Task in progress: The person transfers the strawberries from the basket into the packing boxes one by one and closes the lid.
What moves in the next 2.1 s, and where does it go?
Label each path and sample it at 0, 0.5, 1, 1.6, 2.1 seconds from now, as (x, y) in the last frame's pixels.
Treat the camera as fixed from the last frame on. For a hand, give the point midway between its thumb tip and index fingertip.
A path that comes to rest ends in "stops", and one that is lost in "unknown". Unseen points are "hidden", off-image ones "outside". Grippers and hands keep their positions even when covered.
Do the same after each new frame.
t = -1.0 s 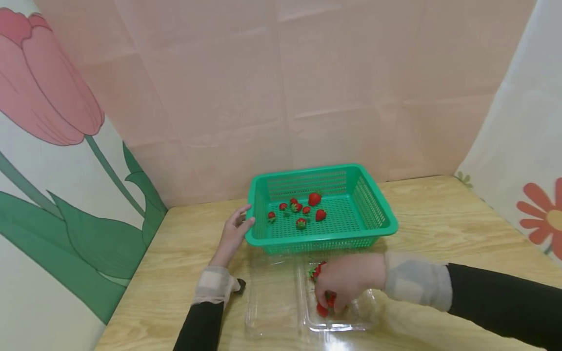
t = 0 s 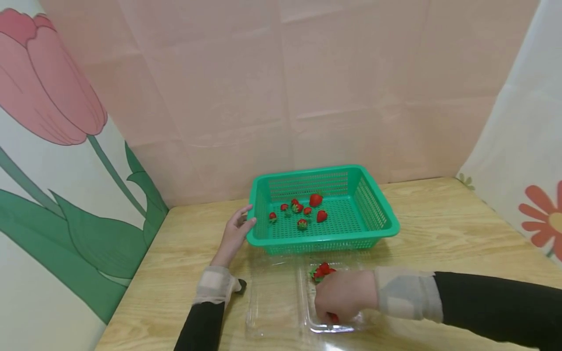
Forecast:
right hand: (355, 316) (355, 318) (355, 319) (342, 262) unknown

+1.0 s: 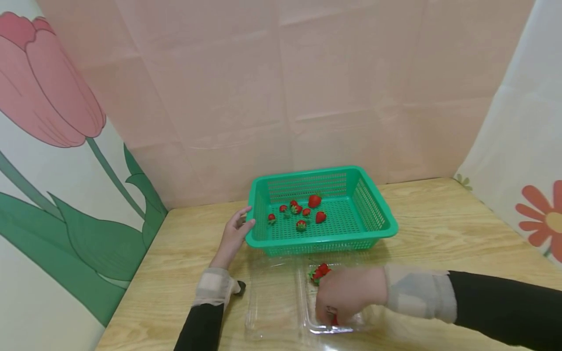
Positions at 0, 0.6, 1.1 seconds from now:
right hand: (354, 320) (341, 263) unknown

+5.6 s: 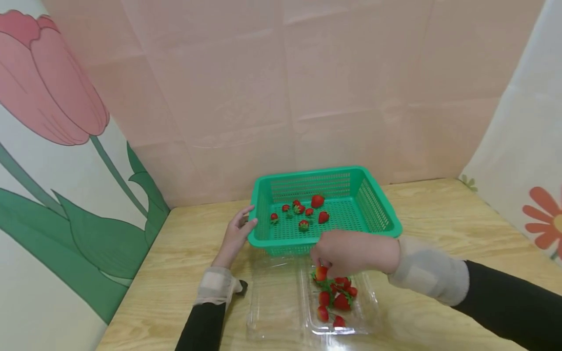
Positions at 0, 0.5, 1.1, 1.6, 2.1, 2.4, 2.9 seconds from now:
small orange-red strawberry: (321, 272) (319, 284) (318, 289) (316, 292) stops
right hand: (346, 270) (343, 284) (339, 292) (338, 294) (338, 293) (339, 287) (338, 247)

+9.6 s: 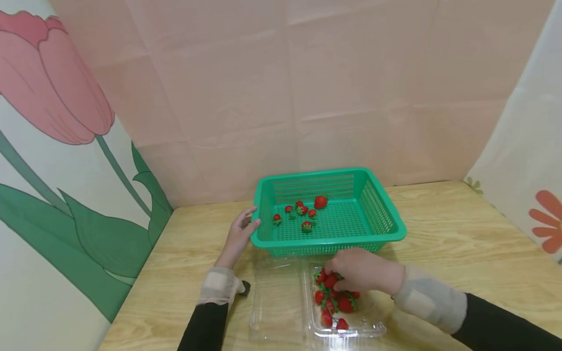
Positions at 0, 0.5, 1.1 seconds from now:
right hand: (347, 286) (350, 263) (346, 201)

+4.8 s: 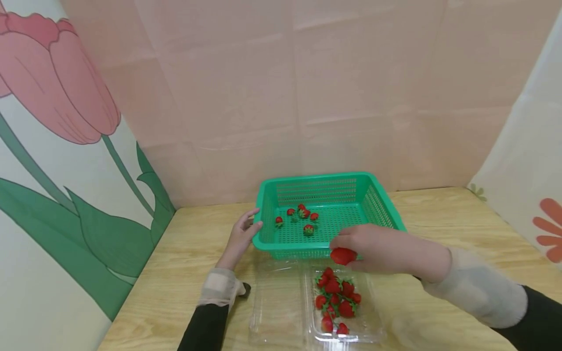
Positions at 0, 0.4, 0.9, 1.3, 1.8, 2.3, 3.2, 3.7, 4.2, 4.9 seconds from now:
large red strawberry: (342, 256) (340, 275) (340, 274) (339, 274) (339, 273) (341, 272) stops
right hand: (355, 262) (355, 281) (363, 279) (361, 274) (362, 274) (357, 277) (387, 219) (404, 209) stops

